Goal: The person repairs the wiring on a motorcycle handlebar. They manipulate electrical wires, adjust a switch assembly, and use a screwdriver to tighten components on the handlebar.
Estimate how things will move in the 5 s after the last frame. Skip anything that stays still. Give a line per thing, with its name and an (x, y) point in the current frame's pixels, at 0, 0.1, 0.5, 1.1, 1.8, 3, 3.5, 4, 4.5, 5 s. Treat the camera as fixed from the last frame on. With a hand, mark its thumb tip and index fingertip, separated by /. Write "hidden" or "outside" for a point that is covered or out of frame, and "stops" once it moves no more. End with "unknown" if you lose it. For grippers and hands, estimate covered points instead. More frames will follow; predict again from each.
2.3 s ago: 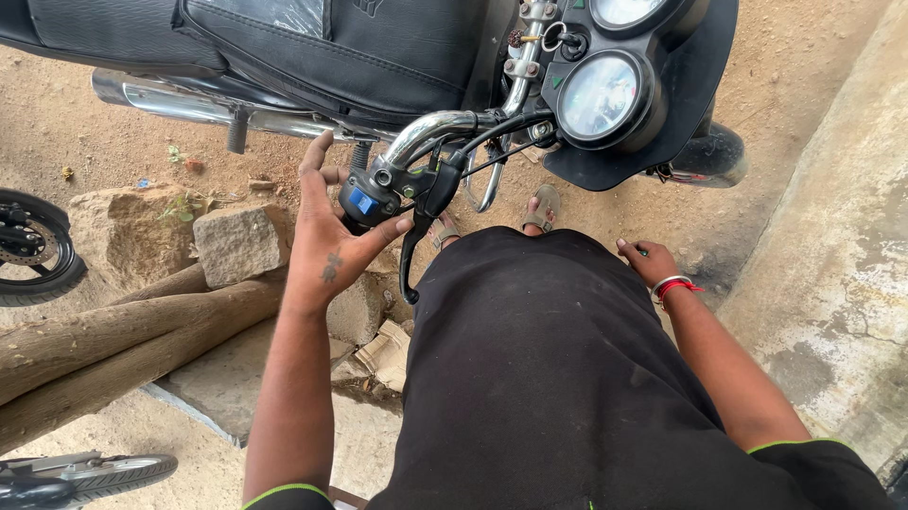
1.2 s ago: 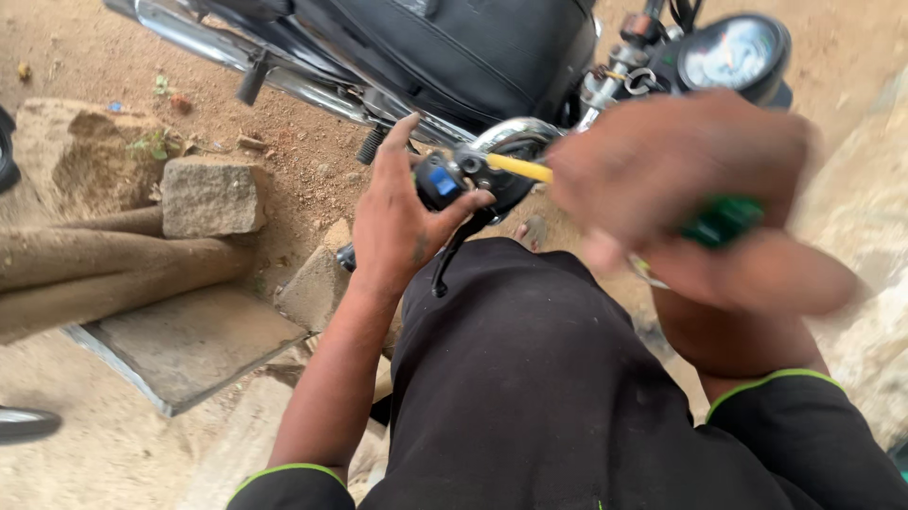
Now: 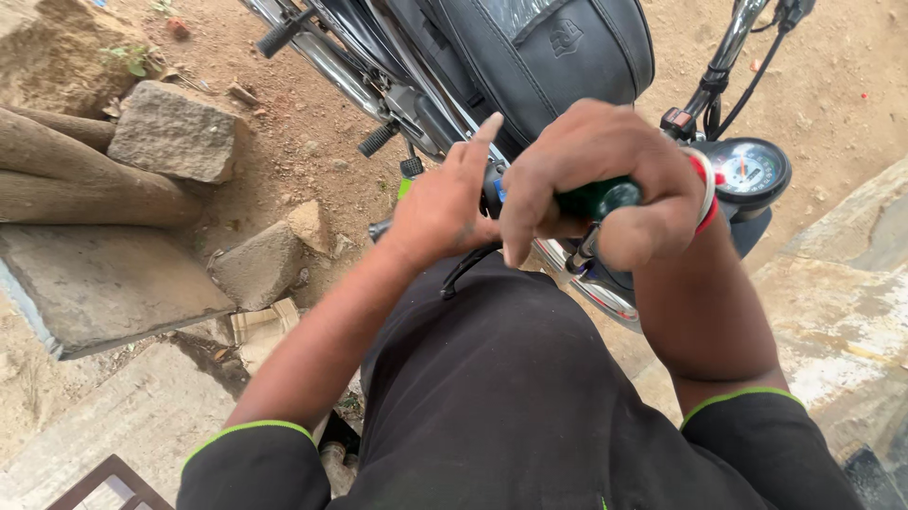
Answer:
green-handled screwdriver with yellow shaft: (582, 198) (569, 212) hidden hidden (568, 187) (553, 168) (553, 183) (535, 192) (540, 190) (538, 197)
left hand: (513, 229)/(490, 109) (504, 214)/(492, 114) (528, 217)/(492, 134) (527, 214)/(488, 154) (532, 219)/(497, 164) (508, 195)/(505, 162) (510, 199)/(496, 159) (493, 208)/(480, 177) (491, 195)/(485, 110) (468, 172)/(482, 130)
right hand: (629, 272)/(516, 259) (589, 268)/(519, 259) (603, 194)/(542, 200) (544, 130)/(498, 144) (544, 165)/(504, 178) (518, 173)/(471, 148) (516, 189)/(469, 166) (495, 200)/(455, 172) (505, 199)/(465, 174) (502, 210)/(464, 181)

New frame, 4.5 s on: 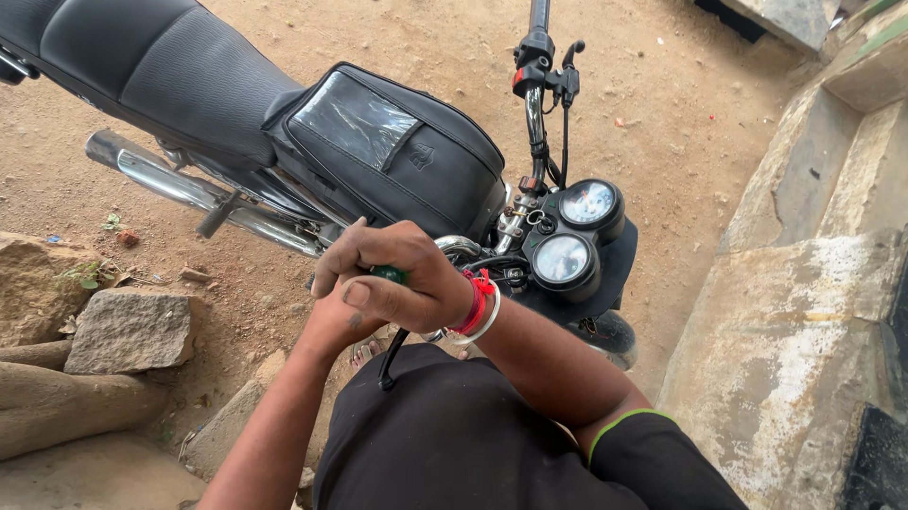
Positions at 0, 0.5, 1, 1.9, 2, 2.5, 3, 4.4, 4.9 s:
green-handled screwdriver with yellow shaft: (384, 276) (383, 282) (374, 277) (370, 282) (371, 281) (369, 281) (359, 280) (369, 277) (394, 254)
left hand: (409, 291)/(381, 229) (378, 279)/(386, 244) (400, 287)/(391, 270) (395, 287)/(364, 224) (394, 286)/(365, 223) (397, 288)/(363, 223) (369, 260)/(377, 226) (362, 252)/(396, 242) (418, 295)/(395, 269)
right hand: (353, 290)/(332, 283) (351, 298)/(333, 288) (340, 291)/(319, 282) (338, 299)/(314, 291) (340, 297)/(315, 288) (336, 296)/(315, 289) (326, 300)/(305, 293) (340, 296)/(310, 292) (381, 285)/(365, 302)

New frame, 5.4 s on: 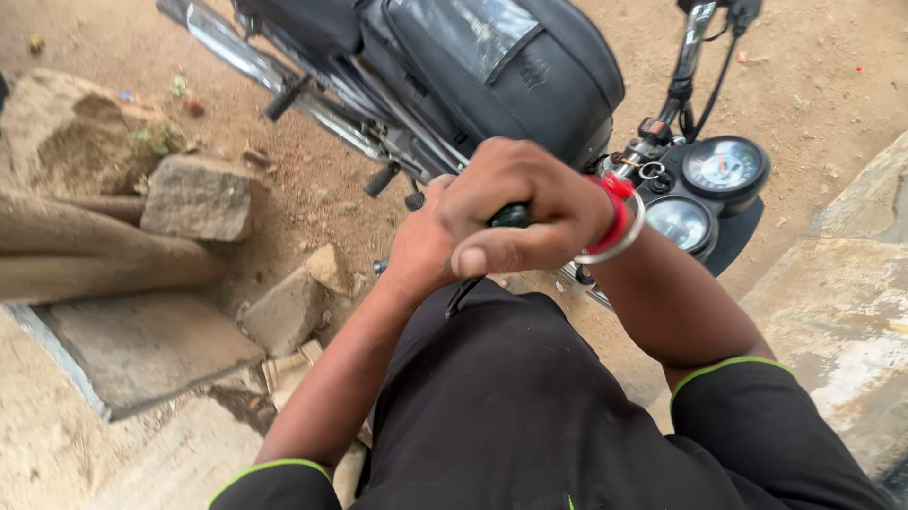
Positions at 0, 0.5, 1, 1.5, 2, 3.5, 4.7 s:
green-handled screwdriver with yellow shaft: (506, 217) (511, 248) (523, 252) (531, 264) (522, 289) (738, 343) (616, 367)
chrome motorcycle handlebar with switch assembly and gauges: (631, 159) (625, 157) (622, 156) (621, 163) (631, 163) (652, 143) (545, 123)
left hand: (493, 236)/(483, 193) (502, 232)/(475, 185) (522, 244)/(473, 179) (522, 237)/(469, 180) (514, 241)/(474, 183) (507, 236)/(469, 195) (434, 201)/(410, 195)
right hand: (472, 258)/(516, 250) (460, 244)/(492, 258) (562, 280)/(579, 290) (580, 324)/(586, 312) (547, 346)/(540, 345) (834, 397)/(799, 330) (609, 350)/(605, 353)

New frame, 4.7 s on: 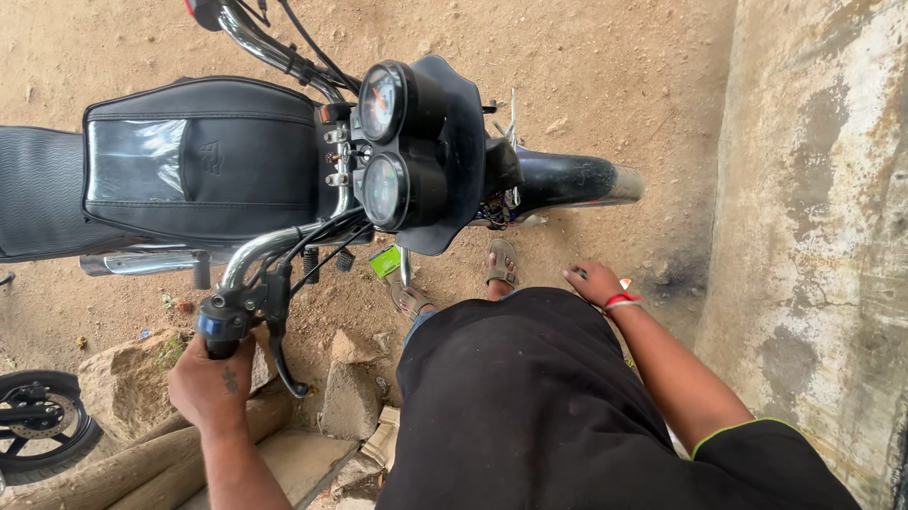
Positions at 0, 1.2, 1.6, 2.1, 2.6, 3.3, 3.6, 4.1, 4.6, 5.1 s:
green-handled screwdriver with yellow shaft: (582, 276) (540, 230) (529, 236) (533, 237) (536, 229) (532, 225) (535, 225) (536, 224) (535, 223) (549, 247)
left hand: (251, 334)/(230, 346) (503, 224)/(496, 221) (503, 227)/(495, 227) (503, 228)/(498, 221) (221, 342)/(148, 346) (257, 308)/(197, 322) (256, 306)/(194, 318) (250, 306)/(196, 317) (248, 306)/(151, 317) (245, 325)/(225, 325)
right hand: (558, 270)/(567, 270) (515, 224)/(516, 218) (510, 223)/(507, 213) (508, 228)/(506, 213) (507, 220)/(503, 210) (504, 219)/(507, 212) (506, 219)/(508, 215) (507, 215)/(507, 214) (504, 215)/(508, 214) (511, 216)/(518, 226)

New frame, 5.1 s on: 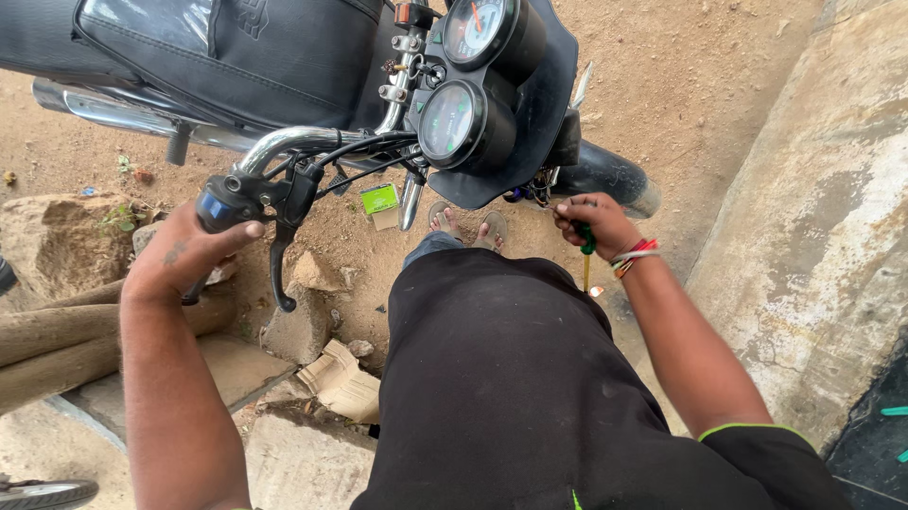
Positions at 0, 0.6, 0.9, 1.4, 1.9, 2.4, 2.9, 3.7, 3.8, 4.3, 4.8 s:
green-handled screwdriver with yellow shaft: (587, 251) (576, 227) (576, 217) (575, 225) (567, 221) (577, 227) (573, 250) (578, 252) (578, 256) (586, 318) (591, 361)
left hand: (264, 233)/(238, 225) (257, 251)/(175, 221) (246, 237)/(195, 230) (228, 249)/(178, 241) (222, 254)/(179, 242) (219, 246)/(184, 242) (217, 252)/(198, 237) (222, 252)/(195, 243) (230, 254)/(202, 242) (135, 222)/(167, 248) (299, 171)/(295, 162)
right hand: (560, 208)/(563, 220) (552, 208)/(551, 201) (549, 208)/(552, 212) (557, 208)/(558, 198) (550, 206)/(551, 205) (553, 214)/(557, 200) (556, 214)/(549, 228) (549, 216)/(545, 220) (552, 212)/(551, 225) (570, 288)/(579, 300) (562, 327)/(571, 337)

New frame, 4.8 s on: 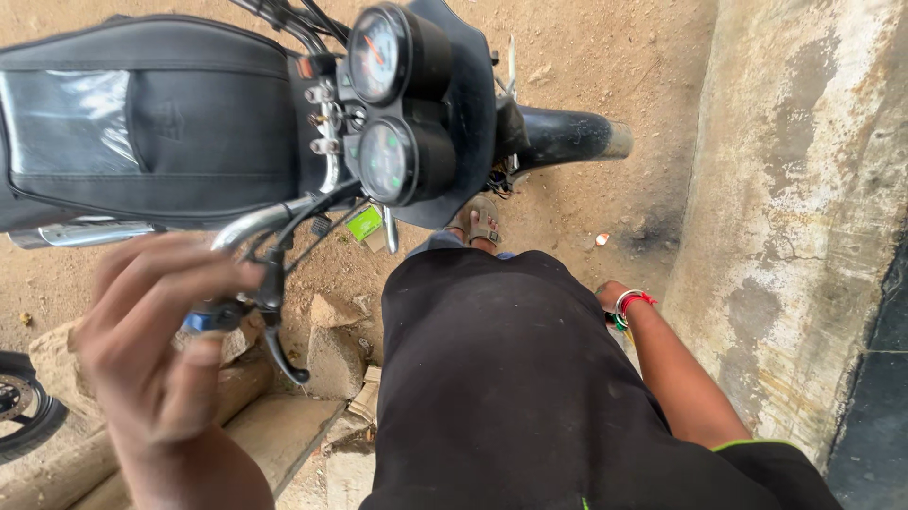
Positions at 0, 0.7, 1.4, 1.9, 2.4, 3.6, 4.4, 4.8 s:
green-handled screwdriver with yellow shaft: (617, 323) (629, 334) (623, 318) (598, 320) (628, 285) (588, 282) (542, 218) (557, 214)
left hand: (247, 302)/(242, 293) (246, 150)/(239, 114) outside outside (195, 88)/(188, 59) (276, 112)/(274, 72) (153, 208)/(128, 150) (395, 311)/(409, 280)
right hand: (579, 298)/(591, 305) (590, 303)/(591, 315) (592, 279)/(596, 293) (567, 290)/(567, 299) (595, 242)/(596, 253) (558, 256)/(567, 269) (520, 196)/(522, 188) (528, 195)/(525, 195)

